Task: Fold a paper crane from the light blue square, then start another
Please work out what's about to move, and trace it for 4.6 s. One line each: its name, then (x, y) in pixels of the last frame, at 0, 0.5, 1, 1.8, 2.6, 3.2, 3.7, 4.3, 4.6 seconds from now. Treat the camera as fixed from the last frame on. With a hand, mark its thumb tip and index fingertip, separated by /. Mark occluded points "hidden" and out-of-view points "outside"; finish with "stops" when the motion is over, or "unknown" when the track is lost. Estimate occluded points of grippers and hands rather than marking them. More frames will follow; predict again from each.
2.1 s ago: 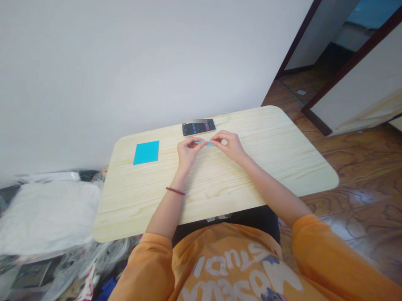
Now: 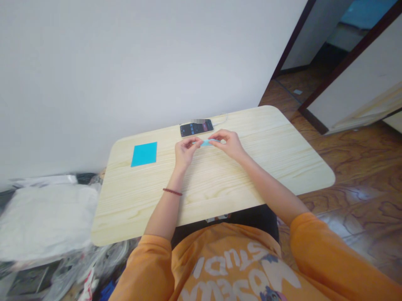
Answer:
right hand: (208, 141)/(209, 141) (208, 142)/(209, 142) (209, 141)/(211, 142) (209, 141)/(212, 141) (210, 141)/(213, 141) (211, 141)/(214, 142) (209, 141)/(211, 142) (213, 139)/(215, 140) (214, 135)/(217, 137)

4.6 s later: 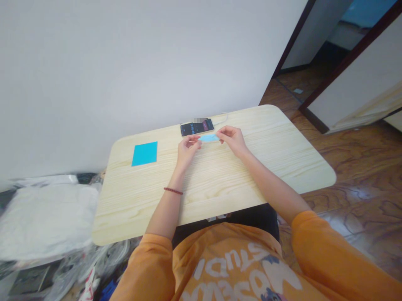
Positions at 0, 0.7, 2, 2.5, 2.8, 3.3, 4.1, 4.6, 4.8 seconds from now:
left hand: (202, 142)/(200, 139) (208, 142)/(207, 140) (209, 144)/(204, 137) (210, 144)/(206, 139) (208, 144)/(204, 140) stops
right hand: (214, 134)/(217, 136) (211, 140)/(210, 141) (210, 141)/(210, 143) (212, 142)/(211, 143) (209, 143)/(208, 145) (207, 141)/(208, 143) stops

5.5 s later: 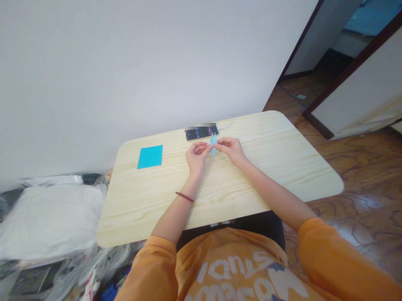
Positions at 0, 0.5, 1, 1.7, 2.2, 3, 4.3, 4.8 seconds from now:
left hand: (213, 146)/(206, 144) (219, 150)/(211, 146) (220, 152)/(210, 148) (214, 148)/(207, 145) (209, 146)/(207, 145) (209, 146)/(205, 147) (214, 151)/(211, 143) (213, 148)/(207, 141)
right hand: (213, 146)/(216, 145) (215, 144)/(220, 146) (215, 144)/(216, 145) (218, 140)/(217, 141) (214, 151)/(210, 153) (212, 149)/(210, 150) (213, 149)/(215, 148) (213, 147)/(217, 146)

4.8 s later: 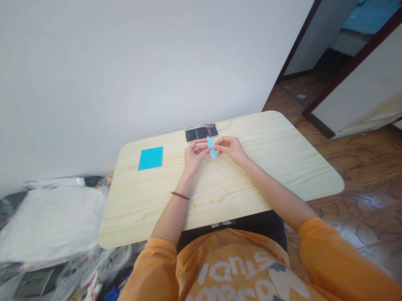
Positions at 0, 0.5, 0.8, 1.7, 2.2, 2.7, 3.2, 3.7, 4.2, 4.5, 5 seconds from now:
left hand: (212, 149)/(206, 142) (212, 148)/(205, 144) (210, 146)/(199, 146) (209, 147)/(206, 146) (211, 147)/(209, 147) (213, 150)/(211, 148) (213, 149)/(211, 149) (211, 148)/(212, 147) (213, 149)/(215, 149) stops
right hand: (213, 148)/(216, 147) (213, 150)/(220, 144) (211, 153)/(219, 146) (210, 156)/(215, 146) (210, 152)/(214, 149) (213, 149)/(216, 147) (213, 150)/(215, 148) (215, 148)/(216, 146) (217, 149)/(217, 146) stops

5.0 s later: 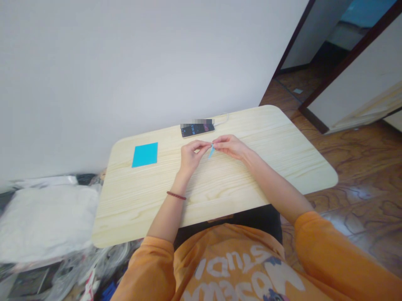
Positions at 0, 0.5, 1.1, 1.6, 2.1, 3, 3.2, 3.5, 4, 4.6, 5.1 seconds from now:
light blue folded origami paper: (212, 150) (211, 147) (214, 138) (211, 141) (211, 142) (211, 142) (210, 141) (209, 145) (210, 144) stops
left hand: (211, 146)/(211, 145) (210, 143)/(209, 141) (211, 144)/(208, 142) (209, 142)/(206, 143) (210, 143)/(207, 142) (210, 143)/(205, 138) (208, 143)/(204, 138) (209, 142)/(206, 142) stops
right hand: (214, 146)/(214, 144) (212, 144)/(214, 143) (217, 134)/(219, 134) (213, 137)/(215, 137) (212, 138)/(213, 135) (212, 139)/(212, 139) (211, 141)/(212, 141) (209, 143)/(211, 142) (210, 140)/(213, 139) stops

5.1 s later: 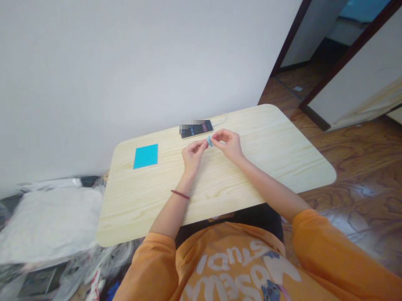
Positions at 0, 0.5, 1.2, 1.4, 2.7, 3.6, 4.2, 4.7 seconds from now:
left hand: (207, 142)/(208, 141) (208, 144)/(206, 142) (207, 143)/(204, 142) (207, 142)/(204, 141) (211, 146)/(201, 142) (214, 150)/(206, 143) (212, 147)/(206, 141) (212, 147)/(208, 144)

